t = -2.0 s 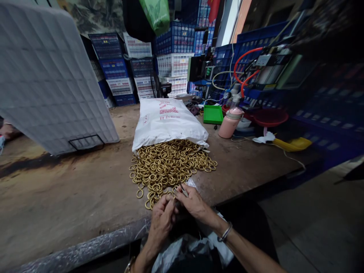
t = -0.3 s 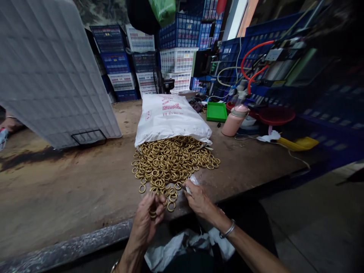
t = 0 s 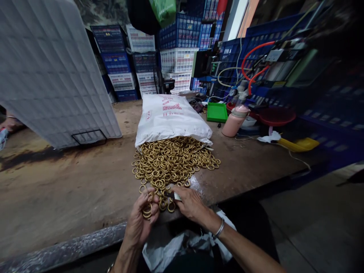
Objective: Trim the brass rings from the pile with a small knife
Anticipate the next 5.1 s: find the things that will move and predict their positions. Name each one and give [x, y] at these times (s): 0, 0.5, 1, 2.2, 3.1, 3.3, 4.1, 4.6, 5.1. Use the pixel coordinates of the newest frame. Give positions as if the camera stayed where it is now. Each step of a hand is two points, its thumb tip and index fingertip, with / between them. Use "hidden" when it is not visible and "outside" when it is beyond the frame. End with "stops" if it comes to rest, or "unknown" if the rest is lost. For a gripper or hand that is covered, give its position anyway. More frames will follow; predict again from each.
small knife with white-wrapped handle: [174, 196] [182, 186] [185, 182] [185, 183] [177, 191] [179, 188] [175, 193] [182, 189] [181, 190]
small bunch of brass rings: [147, 211] hidden hidden hidden hidden hidden [148, 203] hidden hidden
brass ring: hidden [169, 188] [174, 190] [176, 190] [172, 191] [175, 192] hidden hidden hidden
left hand: [150, 193]/[154, 191] [165, 190]/[164, 188] [174, 189]/[175, 195] [175, 187]/[176, 197] [173, 188]/[173, 194] [174, 189]/[174, 197] [150, 188]/[154, 188] [166, 188]/[168, 192] [173, 193]/[174, 194]
right hand: [177, 198]/[169, 193] [174, 187]/[175, 193] [176, 183]/[178, 190] [177, 182]/[179, 189] [185, 196]/[177, 194] [188, 191]/[181, 189] [180, 196]/[175, 193] [179, 189]/[177, 188] [173, 186]/[177, 193]

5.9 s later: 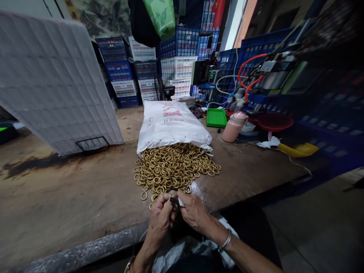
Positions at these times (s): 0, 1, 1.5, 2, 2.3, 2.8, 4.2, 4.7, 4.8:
small knife with white-wrapped handle: [178, 202] [174, 215] [174, 213] [179, 211] [181, 213] [187, 209] [179, 216] [175, 204] [174, 204]
brass ring: hidden hidden hidden [171, 214] [175, 214] [177, 213] [175, 218] [166, 220] [166, 218]
left hand: [173, 198]/[174, 204] [170, 239]/[168, 239] [173, 236]/[171, 237] [169, 219]/[171, 217] [177, 212]/[177, 216] [178, 213]/[179, 215] [178, 218]/[178, 227] [170, 219]/[172, 221] [169, 221]/[170, 217]
right hand: [183, 206]/[176, 204] [177, 220]/[173, 210] [180, 216]/[174, 205] [177, 214]/[175, 210] [180, 215]/[177, 213] [178, 206]/[181, 213] [188, 220]/[178, 214] [181, 207]/[174, 197] [181, 206]/[174, 198]

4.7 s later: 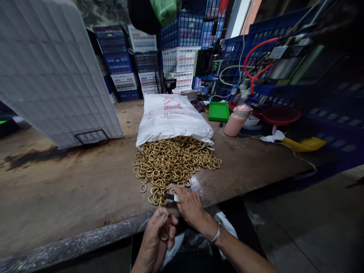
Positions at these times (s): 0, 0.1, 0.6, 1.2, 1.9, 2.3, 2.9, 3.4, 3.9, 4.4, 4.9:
small knife with white-wrapped handle: [173, 197] [173, 196] [184, 199] [182, 197] [178, 205] [178, 198] [167, 195] [172, 194] [175, 192] [176, 190] [172, 198]
small bunch of brass rings: [164, 233] [163, 232] hidden hidden hidden hidden [154, 231] hidden hidden hidden hidden
brass ring: hidden hidden [172, 202] [173, 205] [172, 207] [173, 213] hidden hidden hidden hidden hidden
left hand: [168, 211]/[170, 213] [167, 213]/[169, 209] [170, 202]/[171, 199] [173, 203]/[174, 214] [170, 203]/[171, 211] [171, 213]/[170, 220] [158, 211]/[161, 209] [161, 199]/[163, 199] [166, 197]/[168, 204] [166, 195]/[168, 204] [166, 195]/[166, 200]
right hand: [180, 200]/[173, 190] [180, 198]/[174, 191] [175, 199]/[178, 205] [174, 198]/[177, 204] [184, 211]/[177, 209] [185, 204]/[178, 200] [171, 197]/[167, 193] [174, 199]/[168, 196] [167, 191]/[169, 198] [170, 188]/[172, 197] [177, 204]/[170, 201]

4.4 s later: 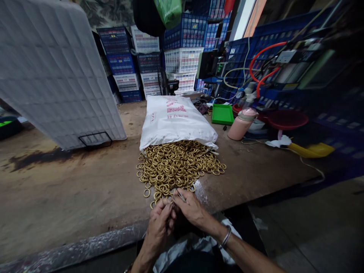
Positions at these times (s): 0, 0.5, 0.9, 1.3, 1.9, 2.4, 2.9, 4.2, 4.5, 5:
small knife with white-wrapped handle: [181, 196] [176, 204] [175, 206] [174, 207] [171, 208] [173, 201] [181, 197] [179, 203] [176, 204] [182, 201]
small bunch of brass rings: hidden hidden hidden hidden [138, 229] [147, 231] hidden hidden hidden hidden
brass ring: [172, 202] [171, 205] [170, 207] [169, 209] hidden hidden hidden hidden hidden hidden
brass ring: hidden hidden hidden hidden hidden hidden [172, 199] [172, 204] stops
left hand: [172, 202]/[173, 211] [171, 202]/[171, 207] [172, 204]/[171, 210] [169, 207]/[170, 213] [140, 209]/[142, 213] [150, 213]/[152, 214] [171, 198]/[171, 202] [171, 202]/[172, 206] [173, 204]/[173, 210] [173, 209]/[173, 215]
right hand: [174, 195]/[176, 203] [181, 211]/[174, 207] [182, 213]/[173, 206] [180, 215]/[172, 208] [176, 213]/[169, 207] [175, 205]/[171, 204] [174, 197]/[169, 199] [179, 204]/[175, 207] [184, 208]/[176, 202] [172, 199]/[173, 205]

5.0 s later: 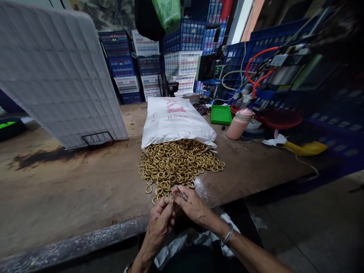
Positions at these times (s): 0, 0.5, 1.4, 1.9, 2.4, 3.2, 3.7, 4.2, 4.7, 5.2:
small knife with white-wrapped handle: [183, 195] [181, 192] [180, 200] [173, 199] [180, 191] [183, 191] [181, 193] [181, 192] [181, 191] [171, 195]
small bunch of brass rings: hidden hidden [149, 223] [151, 224] hidden hidden hidden hidden hidden [137, 217]
brass ring: hidden hidden hidden hidden [169, 199] [173, 199] [172, 199] [171, 201] [171, 208] hidden
left hand: [174, 201]/[174, 208] [172, 202]/[174, 208] [152, 202]/[157, 209] [153, 206]/[155, 210] [168, 198]/[169, 193] [172, 202]/[174, 201] [173, 199]/[175, 208] [172, 198]/[171, 205] [168, 205]/[169, 212] [139, 200]/[141, 201]
right hand: [173, 193]/[174, 200] [172, 193]/[177, 202] [185, 202]/[180, 200] [178, 202]/[173, 198] [173, 198]/[174, 201] [175, 192]/[178, 201] [174, 193]/[176, 202] unknown

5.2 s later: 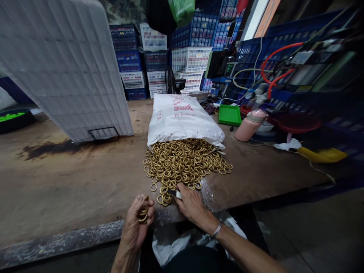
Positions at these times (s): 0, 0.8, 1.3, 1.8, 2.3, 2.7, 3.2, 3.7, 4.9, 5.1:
small knife with white-wrapped handle: [176, 194] [185, 191] [183, 194] [183, 200] [179, 203] [181, 190] [170, 184] [176, 185] [180, 190] [182, 188]
small bunch of brass rings: [143, 215] hidden hidden hidden hidden [169, 225] [157, 219] [160, 215] hidden hidden
brass ring: hidden [173, 197] [174, 200] [176, 200] [175, 204] [173, 205] hidden hidden hidden hidden
left hand: [145, 198]/[147, 199] [173, 199]/[175, 201] [175, 201]/[177, 205] [177, 198]/[176, 206] [177, 200]/[176, 207] [173, 204]/[174, 212] [161, 202]/[162, 198] [163, 194]/[163, 195] [171, 193]/[171, 199] [171, 195]/[171, 200]
right hand: [179, 197]/[177, 191] [175, 195]/[178, 197] [177, 196]/[178, 200] [183, 201]/[181, 204] [187, 209]/[179, 202] [189, 195]/[182, 191] [176, 188]/[172, 184] [178, 188]/[172, 184] [172, 190]/[174, 198] [174, 188]/[174, 196]

